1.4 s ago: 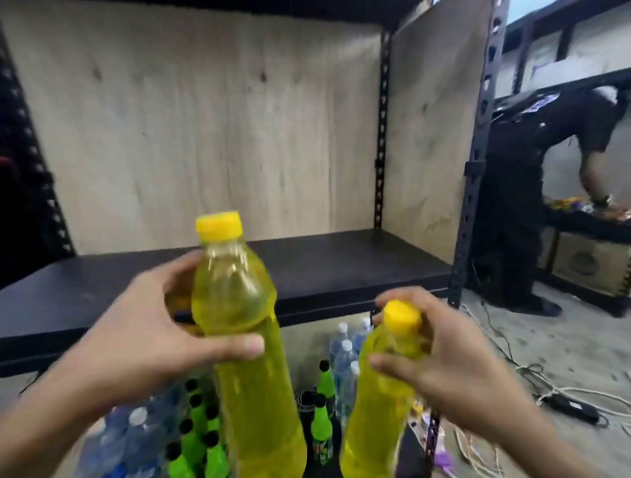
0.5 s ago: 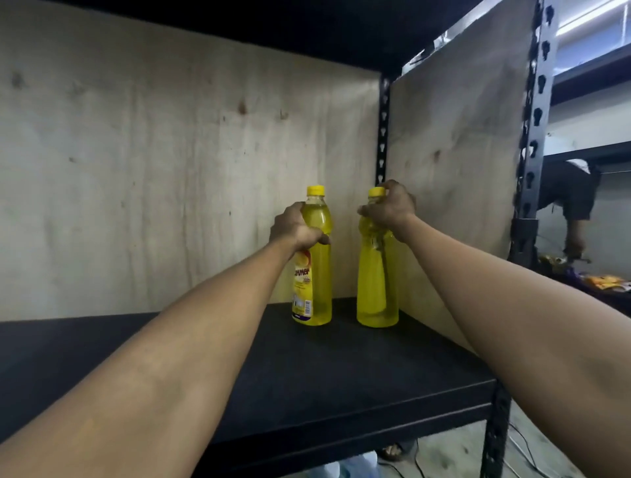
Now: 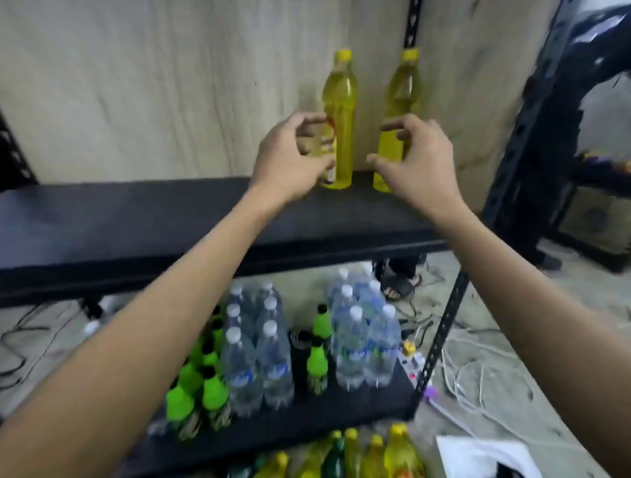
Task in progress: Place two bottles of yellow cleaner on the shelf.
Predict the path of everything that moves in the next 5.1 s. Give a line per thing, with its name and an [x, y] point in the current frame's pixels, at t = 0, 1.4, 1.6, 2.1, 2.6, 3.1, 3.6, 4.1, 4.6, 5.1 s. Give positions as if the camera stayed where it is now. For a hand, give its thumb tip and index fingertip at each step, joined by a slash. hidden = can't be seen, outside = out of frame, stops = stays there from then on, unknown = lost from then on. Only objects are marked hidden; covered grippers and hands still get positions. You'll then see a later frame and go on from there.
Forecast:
yellow cleaner bottle: hidden outside [421, 475] [437, 460] [522, 310] [434, 107] [426, 140] [421, 145] stops
yellow cleaner bottle: hidden outside outside outside [404, 375] [288, 95] [316, 137] stops
left hand: [336, 158]/[327, 118] outside outside outside outside/[394, 387] [319, 131]/[284, 101] [333, 171]/[300, 132] [361, 379]/[365, 347] outside outside
right hand: [368, 156]/[383, 129] outside/[425, 462] outside/[427, 451] [414, 466]/[444, 432] [495, 337]/[536, 275] [403, 105]/[455, 73] [399, 143]/[449, 115] [400, 385]/[405, 369] [396, 474]/[412, 467] [401, 470]/[420, 467]

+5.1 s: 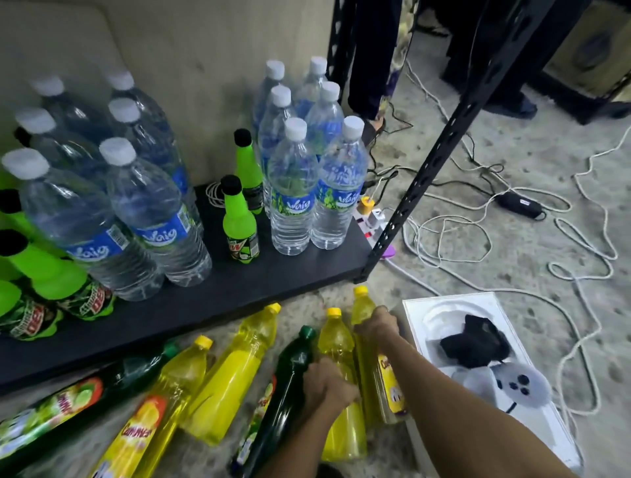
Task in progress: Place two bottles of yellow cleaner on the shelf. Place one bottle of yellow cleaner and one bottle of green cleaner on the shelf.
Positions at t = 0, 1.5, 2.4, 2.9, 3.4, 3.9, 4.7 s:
yellow cleaner bottle: [379, 360] hidden outside stops
green cleaner bottle: [276, 404] [276, 404] [276, 404] [290, 425] [307, 398] hidden hidden

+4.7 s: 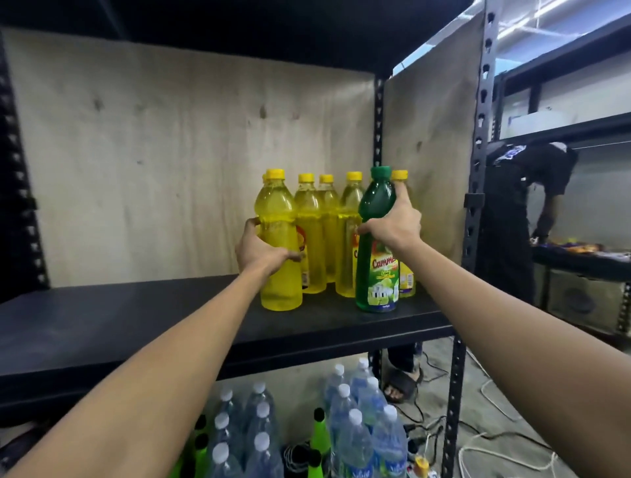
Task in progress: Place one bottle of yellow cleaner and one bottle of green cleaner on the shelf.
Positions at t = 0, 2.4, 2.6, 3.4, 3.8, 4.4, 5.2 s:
green cleaner bottle: [379, 241] [363, 225] stops
yellow cleaner bottle: hidden [367, 427] [379, 271] [323, 239] [325, 239] hidden hidden
green cleaner bottle: hidden [215, 465] [229, 276] [240, 242] [238, 241] hidden hidden
left hand: [307, 251]/[265, 222] outside/[223, 418] [256, 329]/[230, 266] [263, 257]/[235, 236] [241, 292]/[221, 258] outside outside
right hand: [355, 231]/[388, 185] [349, 428]/[368, 338] [355, 269]/[389, 214] [303, 234]/[343, 192] [311, 244]/[354, 191] outside outside

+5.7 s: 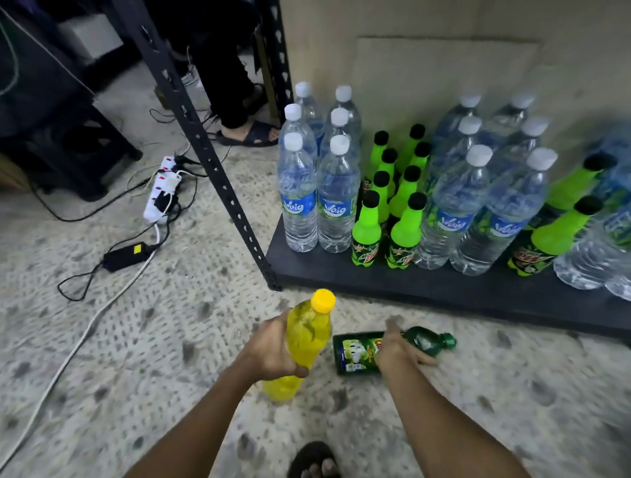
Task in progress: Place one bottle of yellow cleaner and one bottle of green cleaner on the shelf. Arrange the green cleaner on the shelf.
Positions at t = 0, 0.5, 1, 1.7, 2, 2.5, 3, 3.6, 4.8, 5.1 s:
yellow cleaner bottle: [299, 345] [351, 296] hidden hidden hidden hidden hidden hidden hidden hidden
green cleaner bottle: [389, 352] [431, 364] hidden hidden hidden hidden hidden outside outside outside
left hand: [310, 372]/[306, 317] [367, 334]/[351, 278] unknown
right hand: [389, 319]/[407, 344] [414, 343]/[452, 329] unknown

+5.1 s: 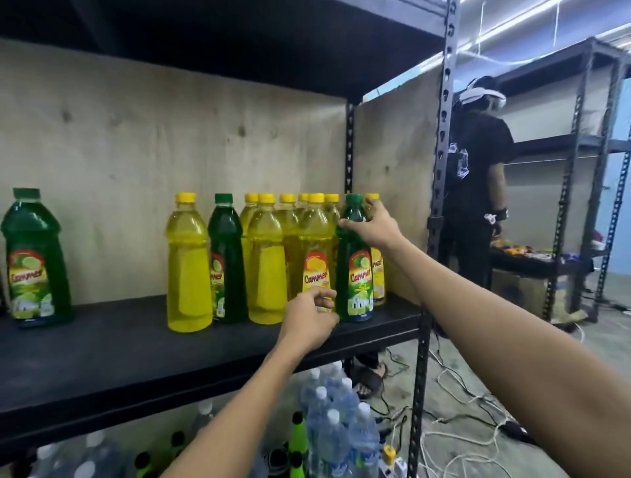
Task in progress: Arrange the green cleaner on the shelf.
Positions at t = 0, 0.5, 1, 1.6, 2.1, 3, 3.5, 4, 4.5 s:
green cleaner bottle: [355, 260] [360, 268] [135, 238] outside outside stops
green cleaner bottle: [227, 260] [227, 260] [227, 260] [227, 260] [227, 260] [227, 259] [187, 255] outside outside
left hand: [335, 317]/[338, 296] [391, 314]/[334, 280] [186, 285]/[107, 256] [35, 314]/outside [17, 329]/outside [242, 290]/[208, 257] [222, 284]/[184, 258] outside outside
right hand: [338, 221]/[367, 201] [336, 229]/[356, 211] [80, 182]/[129, 170] outside outside/[3, 209] [208, 234]/[226, 201] [152, 227]/[154, 179] outside outside

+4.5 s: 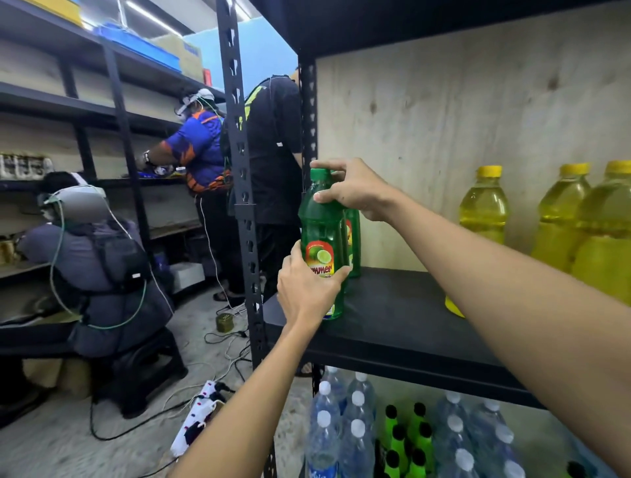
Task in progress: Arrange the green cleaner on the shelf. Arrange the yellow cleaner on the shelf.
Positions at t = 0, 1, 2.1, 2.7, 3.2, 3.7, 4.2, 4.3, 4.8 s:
yellow cleaner bottle: [609, 241] [609, 241] [609, 241] [609, 241] [609, 241] [619, 258] [502, 247] [467, 242] [409, 239]
yellow cleaner bottle: [481, 227] [484, 244] [423, 227] [415, 228] [440, 228] stops
left hand: [349, 263]/[295, 240] [512, 286]/[451, 264] [435, 256]/[395, 224] [426, 259]/[394, 230] [569, 269]/[550, 241] outside/[569, 251] [511, 279]/[477, 229] [491, 276]/[439, 228] [429, 271]/[387, 229]
right hand: [316, 201]/[309, 166] [487, 214]/[485, 182] [399, 196]/[426, 185] [389, 205]/[420, 185] [587, 169]/[582, 138] [573, 212]/[600, 164] [471, 199]/[505, 178] [438, 198]/[469, 180] [385, 196]/[417, 178]

